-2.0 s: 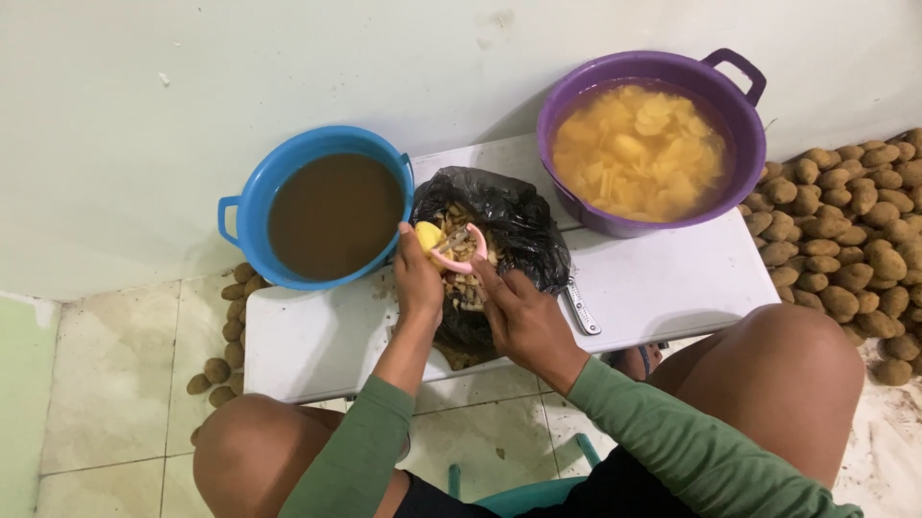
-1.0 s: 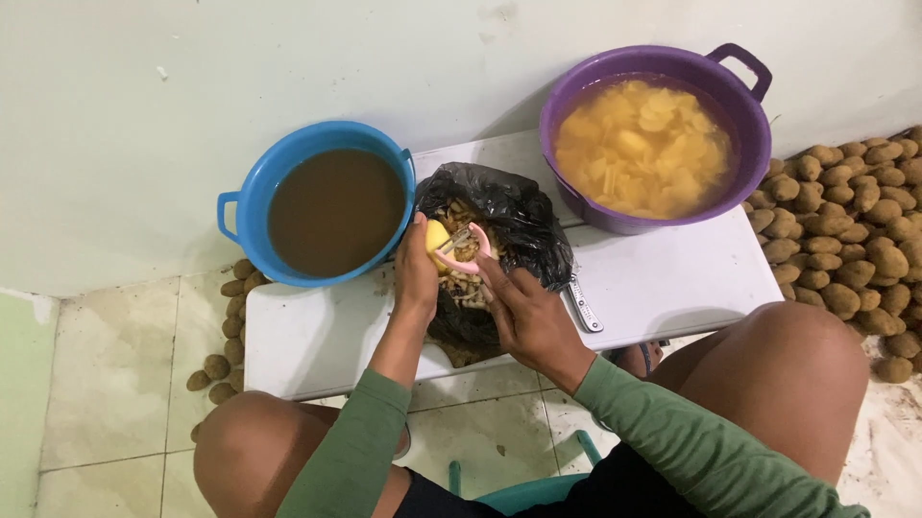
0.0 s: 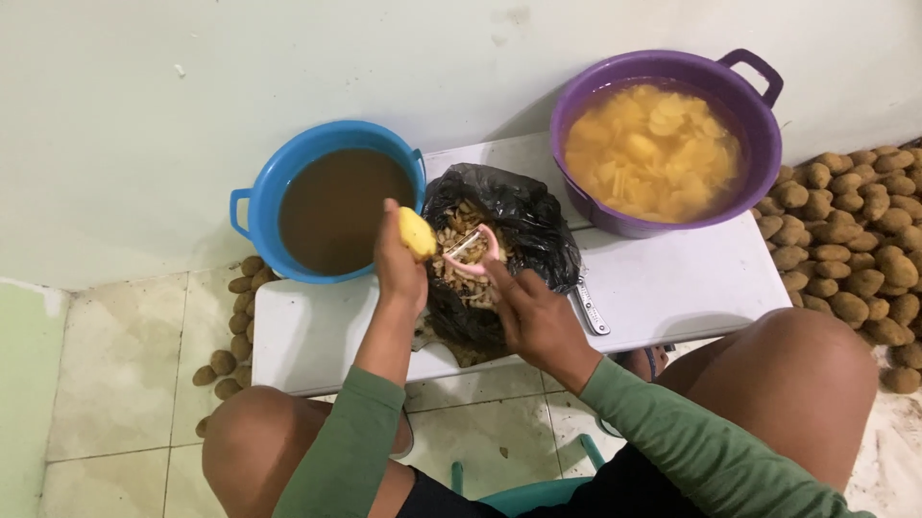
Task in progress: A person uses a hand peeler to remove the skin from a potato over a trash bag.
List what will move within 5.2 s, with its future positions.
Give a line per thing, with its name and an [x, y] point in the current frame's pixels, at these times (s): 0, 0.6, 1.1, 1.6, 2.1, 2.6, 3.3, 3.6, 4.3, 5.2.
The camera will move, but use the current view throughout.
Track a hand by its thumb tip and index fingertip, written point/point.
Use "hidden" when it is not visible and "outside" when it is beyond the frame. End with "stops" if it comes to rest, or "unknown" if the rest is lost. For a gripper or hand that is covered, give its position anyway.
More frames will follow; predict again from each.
yellow peeled potato: [416, 233] [453, 245] [455, 244] [439, 234] [455, 241] [441, 237] [439, 233] [431, 231] [431, 231] [414, 226]
pink hand peeler: [475, 255] [484, 245] [479, 249] [474, 256] [487, 249] [474, 250] [472, 250] [468, 255] [468, 255] [498, 243]
left hand: [389, 204]/[410, 212] [433, 214]/[463, 219] [425, 223]/[458, 220] [406, 219]/[441, 219] [423, 208]/[471, 218] [407, 213]/[443, 224] [408, 213]/[446, 220] [406, 210]/[444, 214] [397, 214]/[431, 214] [378, 198]/[414, 207]
right hand: [498, 299]/[485, 263] [509, 284]/[499, 244] [498, 290]/[490, 248] [492, 299]/[486, 259] [505, 291]/[499, 250] [495, 295]/[486, 253] [493, 295]/[484, 254] [492, 300]/[482, 258] [493, 301]/[483, 259] [527, 277]/[509, 248]

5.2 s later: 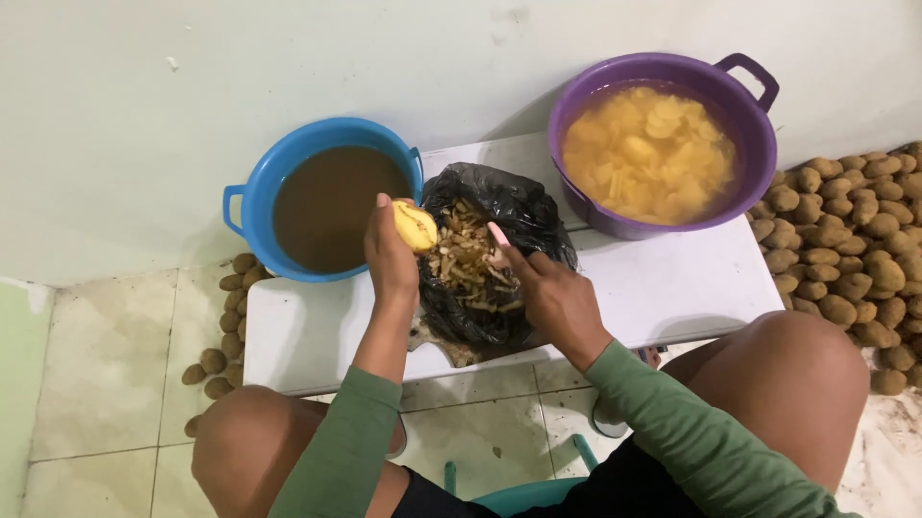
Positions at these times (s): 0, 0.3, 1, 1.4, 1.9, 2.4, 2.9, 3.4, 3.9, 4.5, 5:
yellow peeled potato: [413, 226] [416, 229] [456, 251] [454, 248] [437, 235] [431, 235] [414, 227] [432, 231] [436, 230] [451, 233] [464, 239]
pink hand peeler: [497, 245] [504, 236] [479, 241] [476, 244] [471, 247] [468, 249] [472, 249] [498, 235] [491, 234] stops
left hand: [377, 198]/[413, 207] [380, 202]/[419, 208] [429, 221]/[461, 226] [427, 223]/[458, 227] [408, 212]/[444, 218] [399, 217]/[438, 221] [377, 203]/[415, 210] [394, 205]/[432, 211] [411, 207]/[438, 202] [422, 216]/[458, 203] [441, 220]/[467, 205]
right hand: [526, 279]/[508, 249] [526, 268]/[519, 233] [507, 280]/[495, 245] [505, 286]/[492, 250] [499, 292]/[484, 258] [495, 294]/[478, 257] [501, 291]/[484, 255] [520, 272]/[513, 235] [516, 267]/[511, 239] stops

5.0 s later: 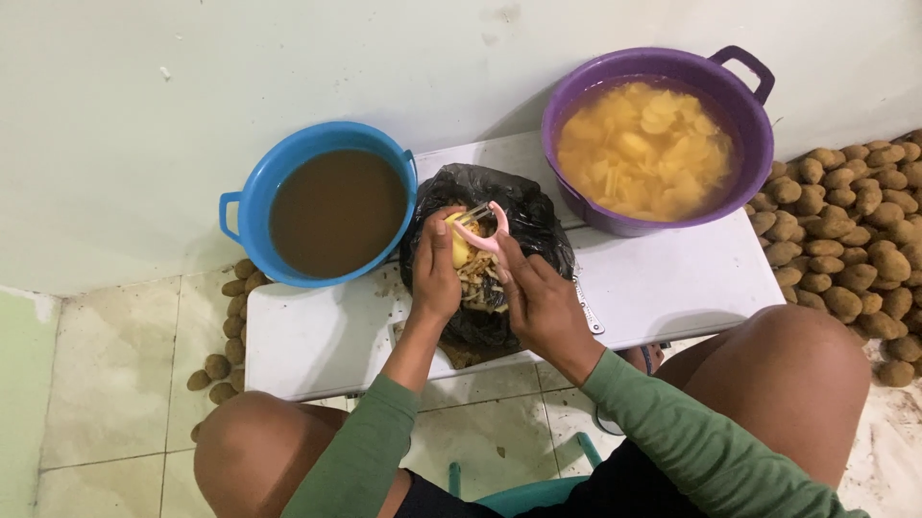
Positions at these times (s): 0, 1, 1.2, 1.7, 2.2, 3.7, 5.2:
yellow peeled potato: [458, 242] [440, 228] [440, 229] [440, 230] [431, 228] stops
pink hand peeler: [486, 232] [472, 242] [471, 242] [472, 244] [467, 247] [463, 254] [500, 212]
left hand: [434, 223]/[461, 208] [413, 226]/[432, 205] [414, 224]/[434, 205] [412, 223]/[430, 204] [403, 217]/[424, 200] [407, 218]/[427, 215] [401, 215]/[433, 206]
right hand: [506, 274]/[499, 236] [492, 290]/[486, 246] [492, 291]/[486, 245] [492, 293]/[486, 247] [488, 297]/[482, 251] [485, 301]/[474, 259] [526, 248]/[525, 219]

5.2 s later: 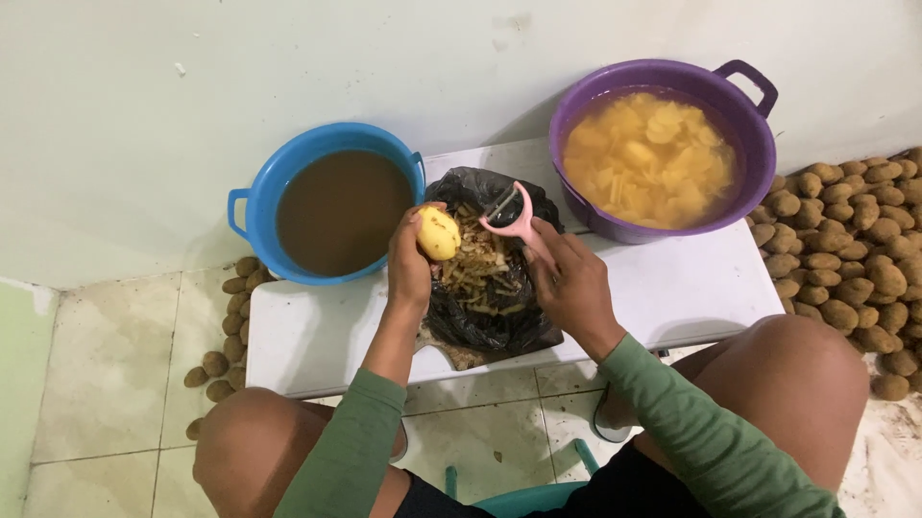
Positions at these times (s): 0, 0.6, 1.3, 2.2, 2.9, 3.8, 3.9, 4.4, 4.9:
yellow peeled potato: [438, 233] [455, 246] [435, 230] [444, 231] [438, 230] [460, 236] [460, 236] [449, 229] [458, 243]
pink hand peeler: [510, 216] [478, 240] [472, 252] [479, 246] [491, 235] [483, 240] [485, 241] [491, 249] [496, 239]
left hand: [412, 216]/[443, 207] [427, 223]/[461, 219] [401, 213]/[438, 210] [421, 207]/[424, 209] [409, 208]/[442, 202] [431, 220]/[464, 206] [431, 218]/[460, 205] [419, 217]/[448, 206] [431, 214]/[469, 218]
right hand: [534, 251]/[534, 223] [503, 284]/[491, 254] [498, 298]/[485, 259] [500, 295]/[491, 253] [519, 274]/[513, 235] [510, 286]/[501, 249] [510, 287]/[501, 248] [514, 281]/[505, 271] [521, 279]/[518, 238]

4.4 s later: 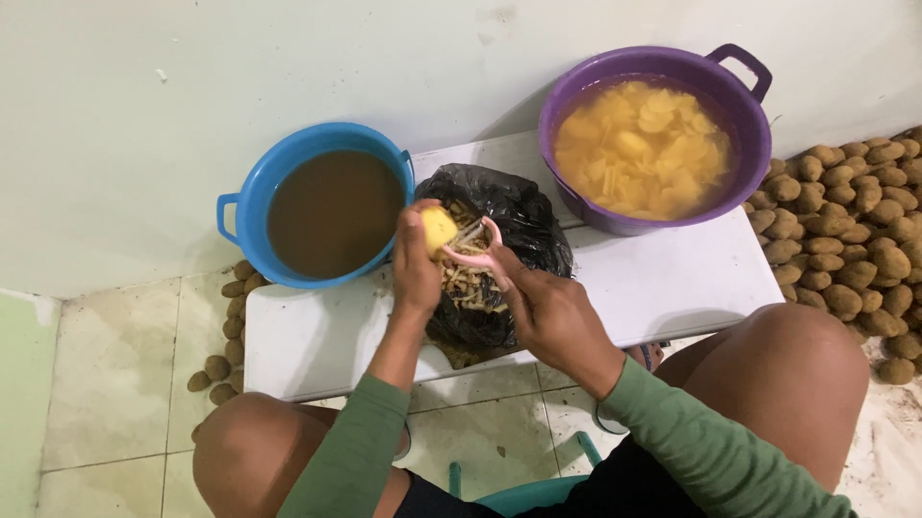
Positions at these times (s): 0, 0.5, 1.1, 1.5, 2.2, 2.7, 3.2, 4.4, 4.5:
yellow peeled potato: [436, 229] [446, 243] [453, 256] [443, 247] [431, 236] [426, 234] [448, 237] [431, 237] [430, 236]
pink hand peeler: [477, 249] [482, 238] [466, 250] [462, 251] [459, 257] [458, 259] [476, 250] [458, 260] [459, 258]
left hand: [405, 218]/[436, 205] [416, 215]/[456, 217] [428, 223]/[453, 224] [417, 223]/[443, 224] [400, 222]/[432, 224] [395, 222]/[429, 219] [418, 217]/[438, 211] [411, 218]/[435, 222] [406, 218]/[431, 222]
right hand: [501, 281]/[493, 270] [509, 278]/[505, 236] [488, 292]/[488, 243] [478, 289]/[478, 235] [473, 298]/[475, 243] [472, 303]/[472, 249] [491, 293]/[493, 243] [476, 300]/[473, 248] [476, 304]/[474, 253]

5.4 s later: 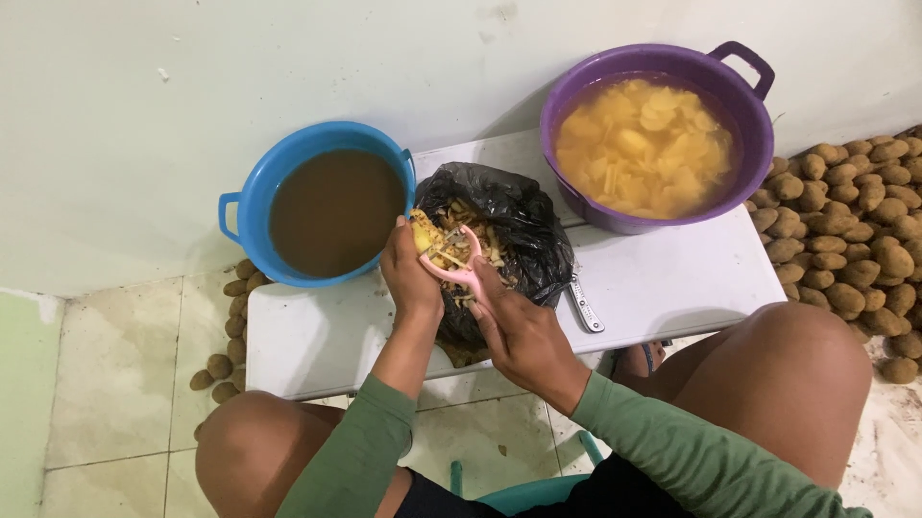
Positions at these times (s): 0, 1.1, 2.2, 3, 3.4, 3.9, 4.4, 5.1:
pink hand peeler: [455, 260] [457, 268] [480, 234] [470, 246] stops
left hand: [403, 224]/[414, 214] [380, 218]/[408, 215] [413, 224]/[439, 214] [417, 222]/[443, 209] [384, 214]/[417, 202] [398, 218]/[426, 204] stops
right hand: [476, 310]/[473, 259] [479, 316]/[473, 266] [511, 274]/[503, 242] [497, 288]/[487, 252] [492, 298]/[481, 260] [492, 295]/[483, 255] [488, 295]/[478, 257] [492, 297]/[487, 256]

